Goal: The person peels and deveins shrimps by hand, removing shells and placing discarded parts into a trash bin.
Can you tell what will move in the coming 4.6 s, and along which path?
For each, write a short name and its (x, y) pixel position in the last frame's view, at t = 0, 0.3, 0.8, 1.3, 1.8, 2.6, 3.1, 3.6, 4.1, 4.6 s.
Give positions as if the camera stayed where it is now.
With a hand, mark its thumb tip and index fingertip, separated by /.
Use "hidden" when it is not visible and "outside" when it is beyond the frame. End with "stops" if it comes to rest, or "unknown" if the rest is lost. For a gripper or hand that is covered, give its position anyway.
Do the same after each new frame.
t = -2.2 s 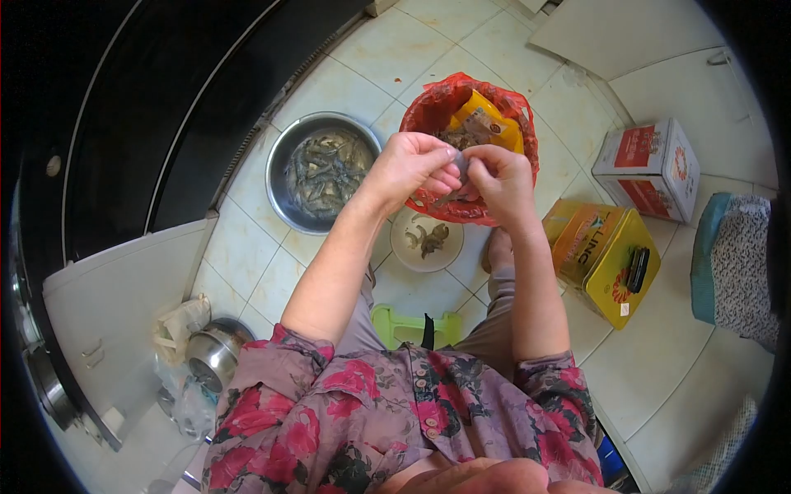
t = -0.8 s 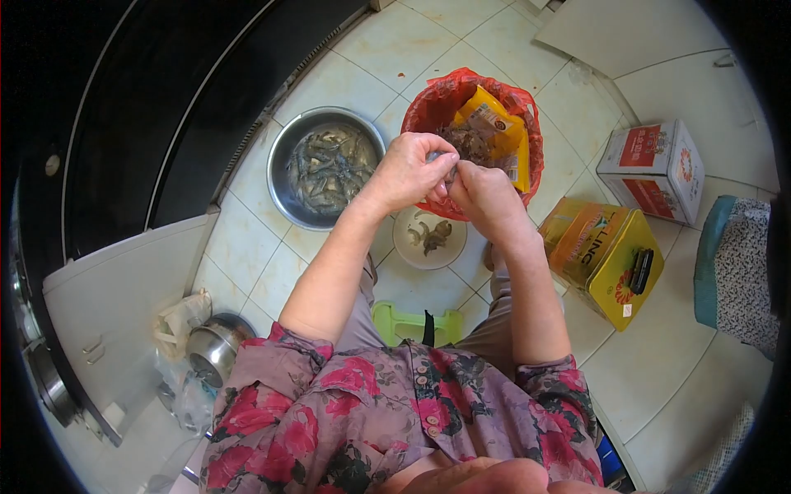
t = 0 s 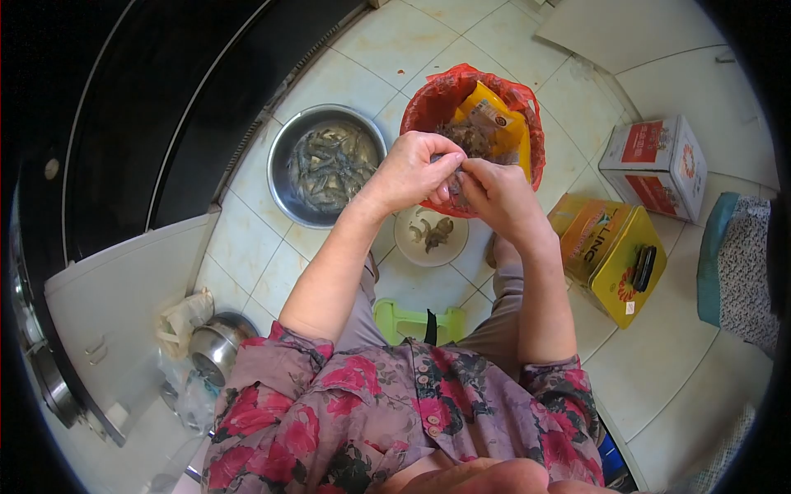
gray raw shrimp: (450, 173) (453, 180) (454, 201) (463, 202) (478, 195) (493, 160) (486, 186) (488, 191) (490, 183) (486, 156)
left hand: (463, 156)/(463, 166) (461, 157)/(463, 167) (459, 169)/(461, 164) (467, 173)/(474, 166) (485, 169)/(491, 159) (507, 146)/(506, 135) (499, 156)/(502, 150) (501, 160)/(507, 149) (504, 144)/(513, 134) (499, 156)/(505, 144)
right hand: (464, 177)/(469, 178) (464, 174)/(467, 176) (460, 191)/(462, 196) (478, 190)/(473, 190) (490, 183)/(484, 186) (501, 165)/(495, 168) (491, 181)/(495, 189) (494, 185)/(496, 200) (503, 179)/(501, 198) (500, 169)/(495, 173)

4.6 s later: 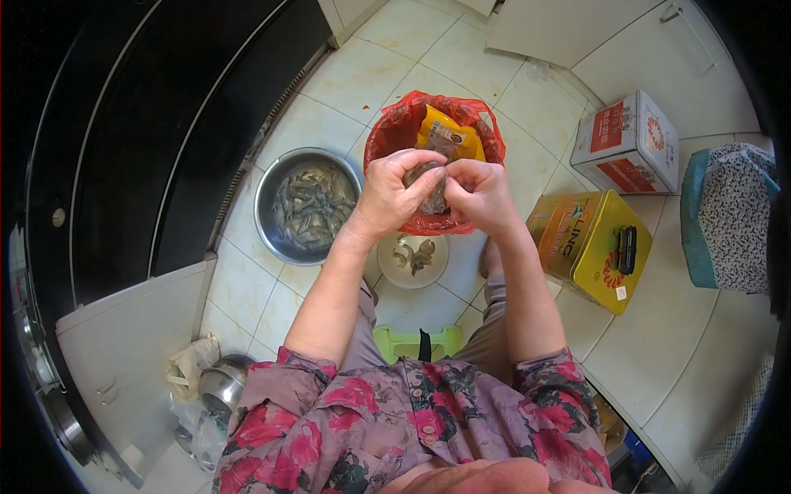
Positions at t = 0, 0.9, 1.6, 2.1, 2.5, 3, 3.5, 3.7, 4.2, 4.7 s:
gray raw shrimp: (428, 173) (426, 173) (425, 168) (413, 172) (414, 170) (407, 155) (406, 169) (410, 173) (427, 157) (425, 174)
left hand: (436, 170)/(442, 159) (425, 178)/(433, 168) (432, 172)/(435, 161) (423, 172)/(423, 170) (425, 170)/(425, 165) (405, 142)/(413, 145) (390, 135)/(413, 132) (394, 136)/(415, 134) (412, 145)/(430, 144) (420, 158)/(430, 169)
right hand: (444, 182)/(441, 187) (457, 162)/(450, 164) (449, 162)/(442, 162) (433, 178)/(431, 176) (433, 167)/(438, 165) (462, 152)/(462, 148) (449, 167)/(451, 154) (433, 176)/(435, 152) (446, 163)/(443, 158) (431, 183)/(432, 171)

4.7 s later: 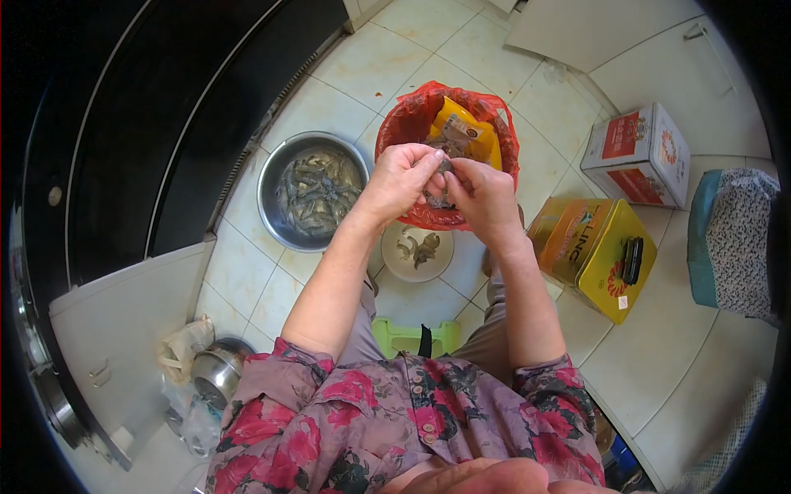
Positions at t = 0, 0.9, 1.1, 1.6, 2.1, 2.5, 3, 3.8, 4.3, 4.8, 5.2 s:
gray raw shrimp: (444, 168) (442, 190) (444, 188) (439, 192) (444, 192) (440, 185) (441, 193) (445, 195) (440, 201) (461, 162) (445, 160)
left hand: (440, 152)/(448, 164) (450, 168)/(444, 192) (451, 162)/(450, 188) (447, 156)/(456, 174) (454, 160)/(469, 174) (443, 148)/(455, 156) (446, 157)/(449, 162) (445, 155)/(452, 158) (454, 158)/(461, 154) (451, 150)/(440, 145) (451, 165)/(450, 171)
right hand: (449, 178)/(451, 165) (450, 188)/(455, 189) (454, 184)/(455, 185) (449, 187)/(453, 186) (454, 179)/(449, 183) (445, 186)/(444, 183) (450, 188)/(453, 188) (456, 181)/(446, 184) (455, 195)/(448, 200) (478, 163)/(472, 166) (456, 170)/(455, 172)

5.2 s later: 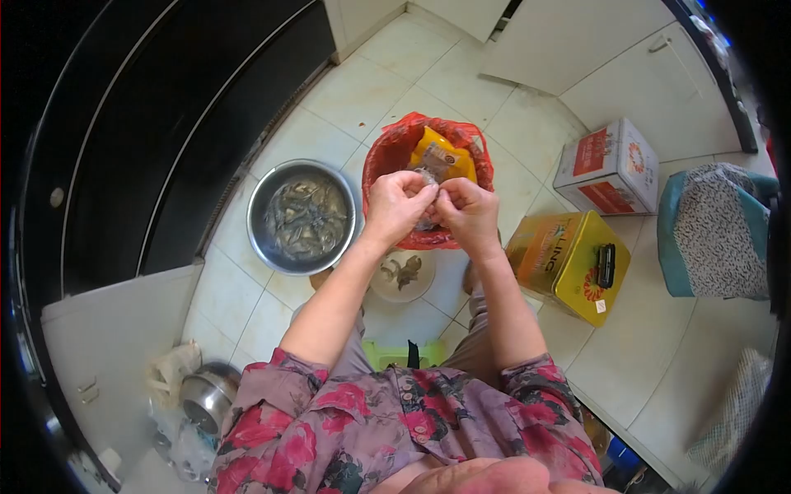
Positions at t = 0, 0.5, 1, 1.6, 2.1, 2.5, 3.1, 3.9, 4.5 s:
gray raw shrimp: (428, 183) (433, 191) (431, 182) (435, 173) (424, 170) (424, 167) (440, 178) (434, 188) (416, 172)
left hand: (433, 186)/(433, 192) (430, 182)/(436, 181) (429, 178)/(438, 166) (431, 184)/(438, 171) (421, 175)/(434, 168) (413, 163)/(432, 166) (432, 182)/(443, 181) (429, 183)/(435, 193) (406, 164)/(420, 171)
right hand: (437, 191)/(437, 193) (447, 188)/(440, 190) (459, 180)/(453, 181) (452, 182)/(445, 180) (476, 172)/(472, 168) (450, 178)/(446, 177) (439, 188)/(432, 190) (442, 193)/(441, 189) (469, 176)/(464, 174)

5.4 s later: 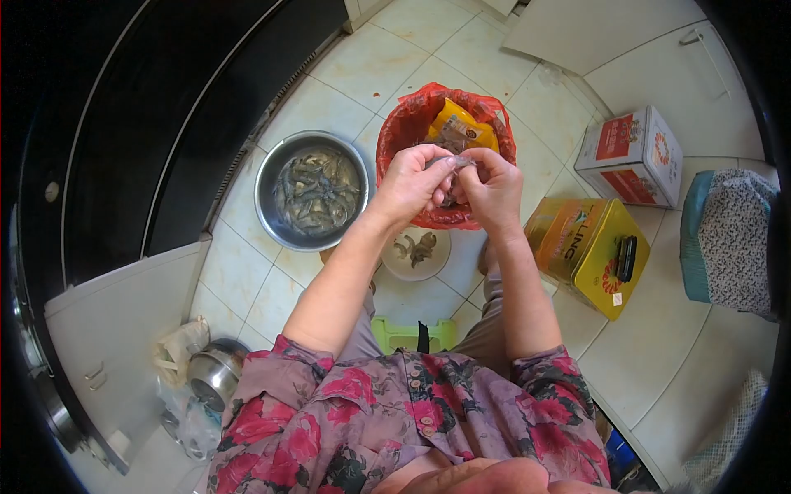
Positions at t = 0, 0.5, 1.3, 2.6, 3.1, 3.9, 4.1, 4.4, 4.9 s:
gray raw shrimp: (455, 162) (455, 164) (442, 152) (447, 155) (460, 156) (452, 176) (455, 179) stops
left hand: (455, 159)/(458, 165) (454, 157)/(458, 166) (436, 142)/(453, 137) (438, 137)/(443, 152) (446, 151)/(459, 149) (449, 172)/(452, 176) (452, 171)/(454, 177) (456, 173)/(461, 175) (461, 182)/(467, 174)
right hand: (464, 166)/(462, 159) (461, 169)/(462, 161) (474, 160)/(473, 153) (457, 167)/(458, 155) (473, 162)/(462, 170) (456, 181)/(462, 187) (462, 182)/(462, 184) (469, 174)/(464, 176) (477, 169)/(468, 175)

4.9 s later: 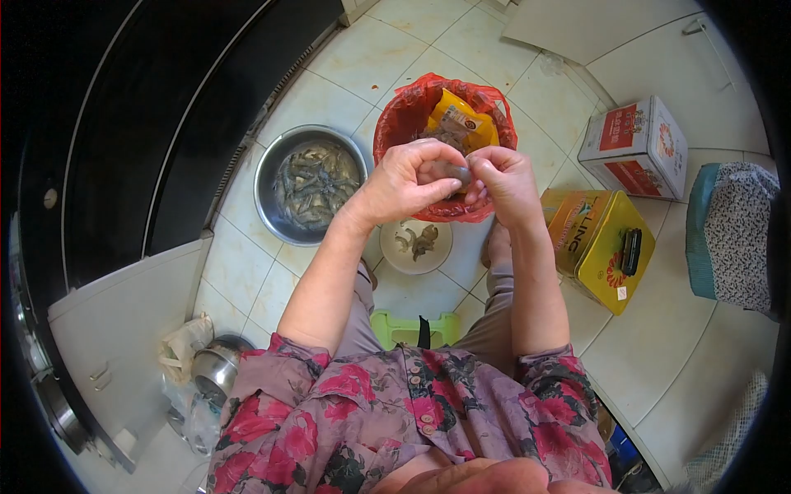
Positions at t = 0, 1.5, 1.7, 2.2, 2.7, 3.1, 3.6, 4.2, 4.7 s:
gray raw shrimp: (455, 172) (446, 132) (443, 133) (444, 146) (452, 157) (459, 160) (460, 164) (451, 156) (434, 136)
left hand: (456, 174)/(463, 166) (439, 137)/(448, 129) (432, 134)/(444, 132) (440, 147)/(449, 147) (450, 157)/(458, 159) (455, 162)/(463, 160) (453, 170)/(462, 163) (452, 161)/(453, 150) (425, 127)/(437, 124)
right hand: (474, 161)/(465, 166) (484, 139)/(480, 145) (481, 144)/(481, 149) (450, 157)/(455, 147) (459, 162)/(463, 159) (470, 159)/(470, 155) (477, 155)/(469, 162) (479, 149)/(469, 152) (484, 138)/(477, 144)

